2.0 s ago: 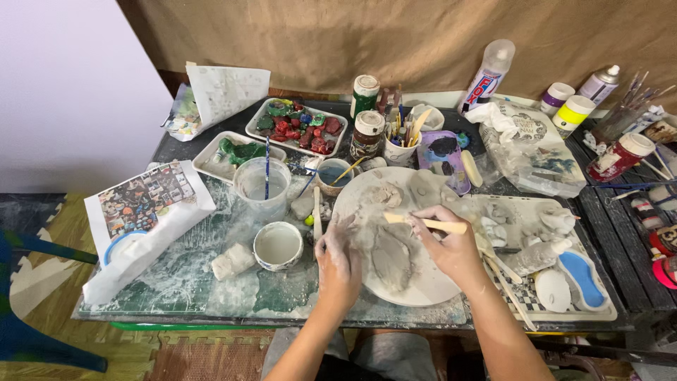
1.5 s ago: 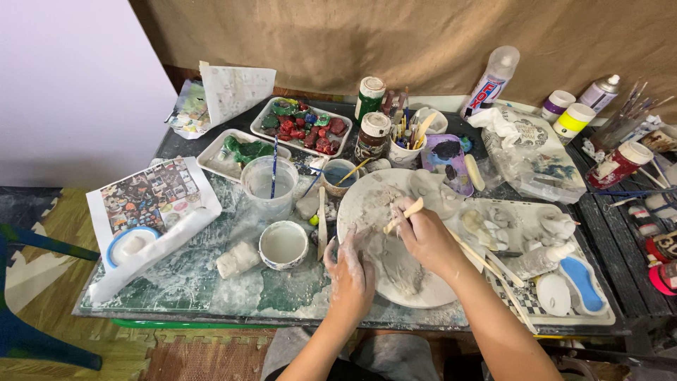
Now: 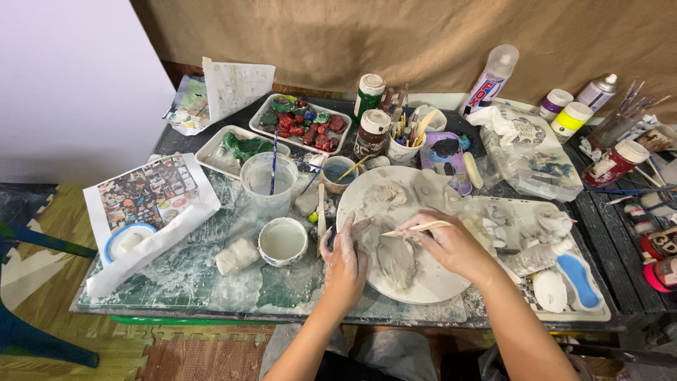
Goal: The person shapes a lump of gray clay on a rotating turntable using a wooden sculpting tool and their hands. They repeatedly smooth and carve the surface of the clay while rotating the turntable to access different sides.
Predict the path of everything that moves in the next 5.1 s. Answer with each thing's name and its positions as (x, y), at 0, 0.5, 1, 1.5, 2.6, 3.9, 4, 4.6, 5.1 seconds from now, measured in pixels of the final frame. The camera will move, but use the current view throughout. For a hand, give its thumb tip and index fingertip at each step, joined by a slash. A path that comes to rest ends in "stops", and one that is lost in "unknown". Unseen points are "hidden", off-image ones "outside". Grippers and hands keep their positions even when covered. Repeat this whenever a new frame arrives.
flat wooden sculpting tool: (416, 229) (422, 210) (418, 210) (417, 219) (422, 222) (417, 232) (417, 233) (422, 234) (423, 230)
right hand: (411, 236)/(405, 229) (416, 214)/(411, 210) (410, 214)/(411, 213) (415, 226)/(411, 220) (412, 220)/(418, 225) (403, 230)/(411, 234) (404, 232)/(412, 235) (413, 234)/(417, 236) (416, 229)/(409, 218)

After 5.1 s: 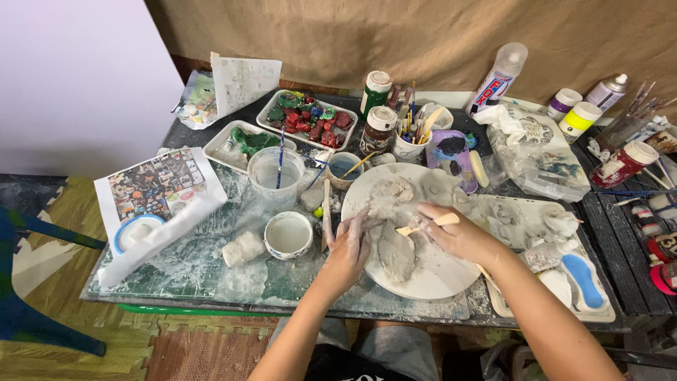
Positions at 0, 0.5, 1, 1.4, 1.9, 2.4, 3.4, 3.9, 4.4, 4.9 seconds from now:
flat wooden sculpting tool: (428, 224) (421, 222) (429, 222) (430, 219) (451, 214) (480, 215) (465, 235) (461, 222) (458, 277) (450, 286)
flat oval slab of gray clay: (396, 252) (396, 252) (396, 252) (396, 252) (396, 252) (396, 252) (408, 258) (424, 263) (433, 259) (440, 256)
left hand: (369, 244)/(366, 211) (367, 242)/(363, 209) (368, 241)/(363, 209) (367, 241)/(364, 208) (368, 241)/(363, 207) (368, 235)/(371, 209) (368, 251)/(374, 222) (379, 260)/(379, 232) (375, 255)/(375, 227) (392, 272)/(388, 242)
right hand: (422, 223)/(415, 212) (419, 203)/(414, 228) (413, 210)/(421, 233) (414, 211)/(423, 229) (444, 201)/(453, 220) (500, 183)/(493, 215) (519, 212)/(476, 234) (491, 193)/(465, 217) (457, 284)/(454, 270) (448, 291)/(449, 282)

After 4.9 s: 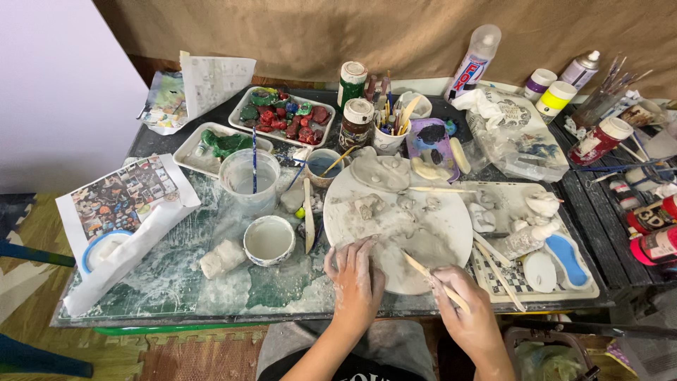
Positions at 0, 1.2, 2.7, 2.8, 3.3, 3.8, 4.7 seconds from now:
flat wooden sculpting tool: (437, 282) (461, 230) (499, 236) (499, 236) (504, 236) (491, 220) (502, 266)
left hand: (378, 272)/(372, 241) (378, 242)/(379, 218) (426, 221)/(434, 203) (428, 223)/(434, 202) (434, 220)/(441, 199) (437, 224)/(442, 202) (387, 245)/(395, 230)
right hand: (435, 287)/(437, 277) (462, 235)/(458, 227) (500, 233)/(496, 231) (500, 235)/(495, 232) (504, 233)/(498, 224) (465, 227)/(484, 229) (495, 256)/(480, 245)

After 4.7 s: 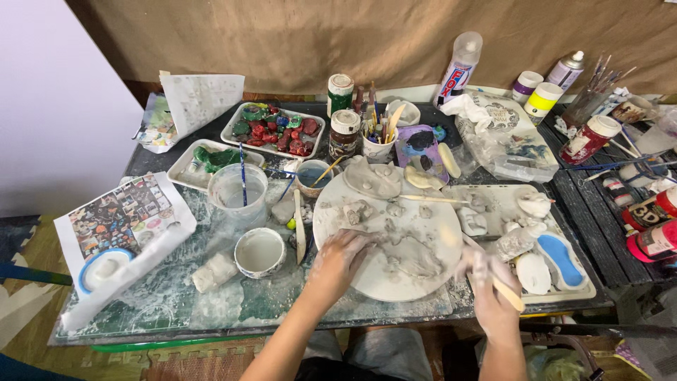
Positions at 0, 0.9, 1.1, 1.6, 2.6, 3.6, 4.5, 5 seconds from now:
flat wooden sculpting tool: (484, 269) (432, 277) (423, 279) (418, 283) (422, 280) (423, 287) (424, 296) (426, 295)
right hand: (476, 258)/(463, 249) (426, 278)/(425, 264) (417, 281)/(414, 268) (412, 284)/(411, 276) (416, 281)/(413, 274) (415, 282)/(415, 281) (417, 290)/(420, 286) (421, 294)/(419, 287)

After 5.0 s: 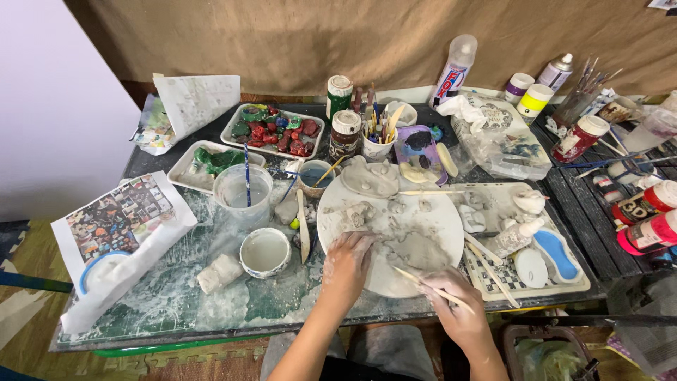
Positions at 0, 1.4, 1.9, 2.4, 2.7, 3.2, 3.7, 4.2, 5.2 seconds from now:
flat wooden sculpting tool: (434, 289) (427, 291) (464, 291) (436, 291) (429, 282) (477, 283) (459, 289) (465, 282) (436, 272)
left hand: (371, 251)/(378, 238) (371, 253)/(380, 235) (385, 273)/(398, 249) (386, 276)/(397, 237) (384, 273)/(389, 226) (381, 280)/(404, 244) (379, 282)/(402, 240) (386, 286)/(403, 247) (389, 288)/(391, 239)
right hand: (429, 289)/(428, 282) (419, 280)/(424, 285) (456, 284)/(460, 285) (431, 290)/(434, 284) (421, 286)/(425, 277) (470, 279)/(476, 274) (450, 286)/(451, 283) (458, 278)/(461, 273) (435, 276)/(434, 268)

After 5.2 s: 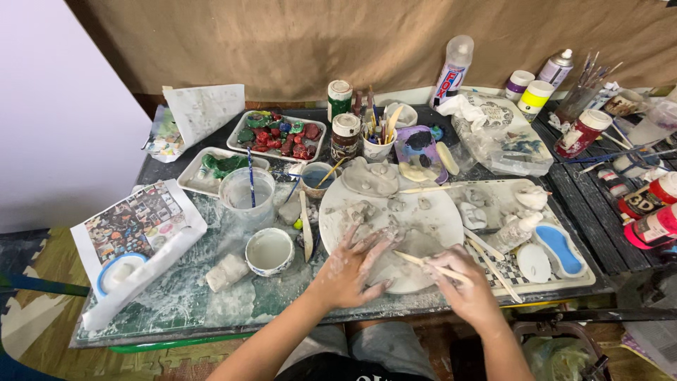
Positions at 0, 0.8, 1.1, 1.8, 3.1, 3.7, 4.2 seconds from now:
flat wooden sculpting tool: (434, 268) (428, 286) (416, 282) (411, 262) (379, 227) (386, 224) (418, 226)
flat oval slab of gray clay: (421, 248) (421, 248) (421, 248) (412, 250) (372, 252) stops
left hand: (387, 284)/(389, 236) (388, 276)/(376, 227) (386, 274)/(376, 228) (373, 264)/(363, 212) (358, 244)/(338, 204) (363, 246)/(337, 209) (359, 242)/(342, 209)
right hand: (433, 272)/(432, 264) (421, 286)/(428, 282) (406, 279)/(416, 283) (407, 264)/(408, 260) (377, 232)/(383, 228) (386, 229)/(390, 223) (419, 234)/(413, 223)

